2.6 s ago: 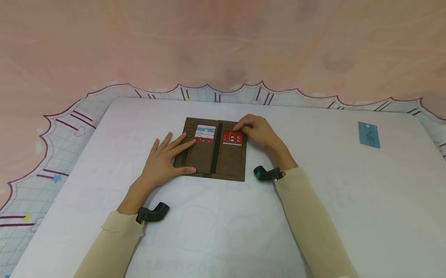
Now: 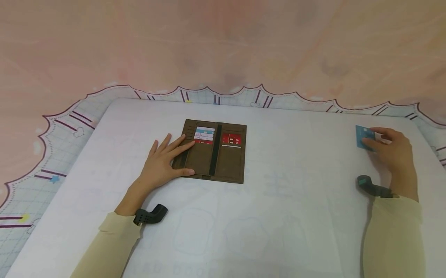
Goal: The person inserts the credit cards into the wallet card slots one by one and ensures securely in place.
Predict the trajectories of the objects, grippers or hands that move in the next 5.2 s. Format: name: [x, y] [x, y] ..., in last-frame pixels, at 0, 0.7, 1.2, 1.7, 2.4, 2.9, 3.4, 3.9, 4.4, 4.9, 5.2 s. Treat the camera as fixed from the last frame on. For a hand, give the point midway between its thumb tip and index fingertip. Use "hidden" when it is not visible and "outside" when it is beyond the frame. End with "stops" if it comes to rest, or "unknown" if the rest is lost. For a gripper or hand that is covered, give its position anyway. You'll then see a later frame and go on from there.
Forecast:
light blue credit card: [367, 138] [356, 137] [355, 136] [354, 134] [355, 133] [356, 134] [349, 140] [345, 132] [308, 118] [274, 110] [256, 109]
right hand: [364, 133] [353, 132] [355, 131] [353, 130] [356, 136] [358, 129] [347, 129] [344, 123] [306, 110] [271, 103] [257, 103]

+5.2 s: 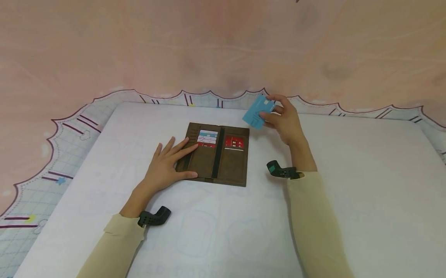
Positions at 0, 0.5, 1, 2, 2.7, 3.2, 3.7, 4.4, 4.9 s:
light blue credit card: [259, 112] [245, 118] [241, 122] [238, 126] [236, 130] stops
right hand: [259, 106] [246, 112] [243, 116] [241, 119] [238, 122] [237, 125] stops

